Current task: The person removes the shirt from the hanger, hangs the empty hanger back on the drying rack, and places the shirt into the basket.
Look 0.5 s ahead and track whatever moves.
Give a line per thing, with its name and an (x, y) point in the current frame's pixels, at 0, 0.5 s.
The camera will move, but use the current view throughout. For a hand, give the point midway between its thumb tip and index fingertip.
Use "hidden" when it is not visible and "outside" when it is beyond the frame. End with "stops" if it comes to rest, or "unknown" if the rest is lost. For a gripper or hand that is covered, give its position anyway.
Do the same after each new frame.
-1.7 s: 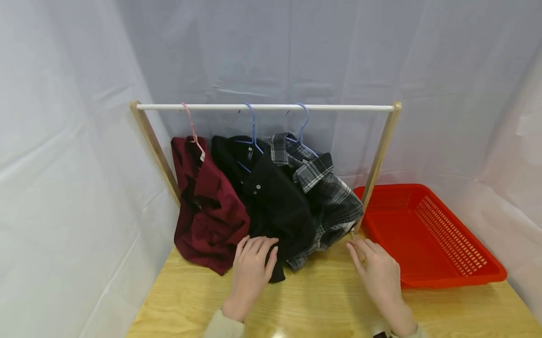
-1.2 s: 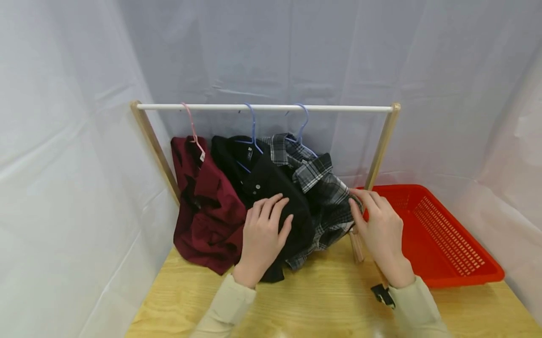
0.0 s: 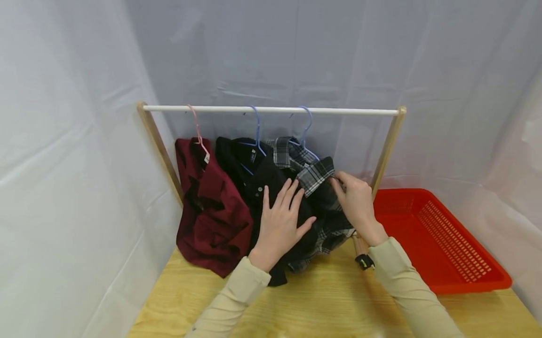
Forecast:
right hand: (323, 180) (331, 173)

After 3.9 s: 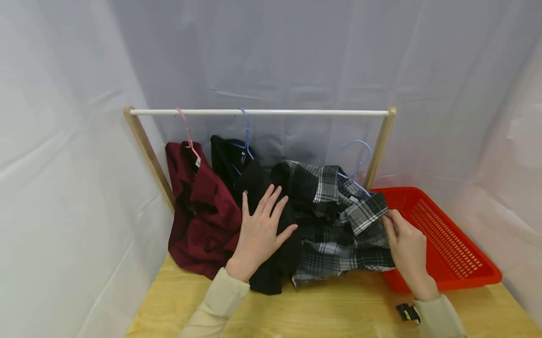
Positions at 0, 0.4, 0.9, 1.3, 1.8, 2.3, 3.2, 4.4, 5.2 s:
black and grey plaid shirt: (337, 223) (334, 230) (334, 235) (334, 236) (334, 236) (342, 243) (349, 255) (354, 259) (354, 264)
light blue wire hanger: (352, 181) (350, 192) (351, 199) (351, 200) (352, 202) (358, 212) (372, 222) (373, 223) (374, 226)
right hand: (373, 216) (370, 223) (371, 230) (371, 232) (372, 233) (380, 243) (395, 254) (402, 253) (411, 249)

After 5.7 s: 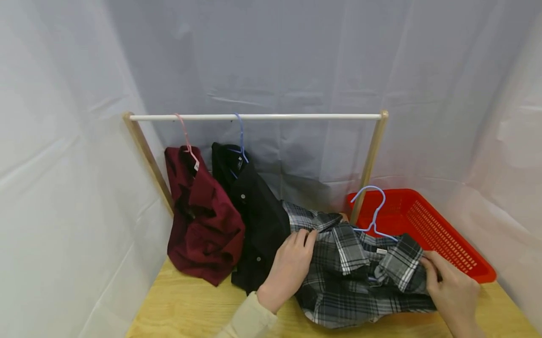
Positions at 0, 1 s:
left hand: (303, 234) (291, 239)

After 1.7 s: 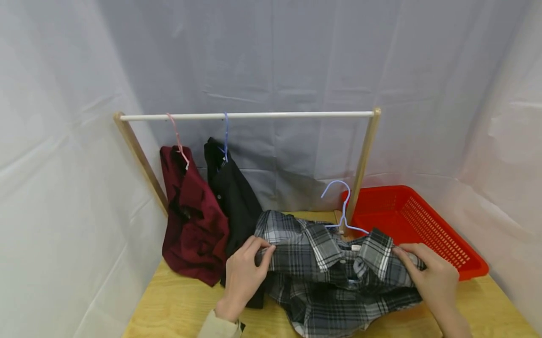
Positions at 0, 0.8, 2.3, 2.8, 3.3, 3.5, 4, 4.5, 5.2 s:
black and grey plaid shirt: (334, 275) (333, 274) (321, 280) (329, 277) (327, 277) (321, 278) stops
light blue wire hanger: (343, 230) (341, 230) (316, 240) (304, 237) (305, 236) (306, 237) (304, 236) (306, 239) (300, 233)
left hand: (267, 246) (268, 247) (287, 242) (278, 237) (277, 236) (278, 236) (274, 237) (276, 242) (269, 234)
right hand: (385, 246) (389, 249) (365, 249) (393, 243) (385, 233) (360, 235) (366, 236) (370, 235) (375, 234)

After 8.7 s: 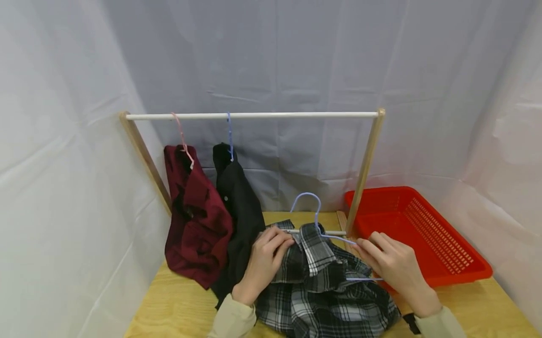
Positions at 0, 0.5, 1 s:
light blue wire hanger: (318, 243) (349, 237) (397, 228)
left hand: (286, 238) (281, 235) (276, 232)
right hand: (349, 245) (379, 238) (432, 236)

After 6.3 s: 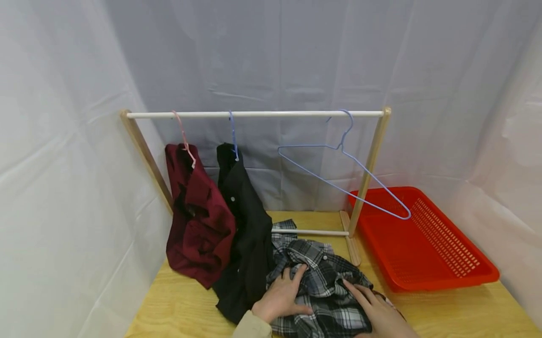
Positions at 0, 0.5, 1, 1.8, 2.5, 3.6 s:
left hand: (303, 281) (314, 284) (303, 253) (294, 252) (288, 257) (313, 292)
right hand: (337, 304) (344, 306) (346, 307) (346, 305) (346, 288) (327, 302)

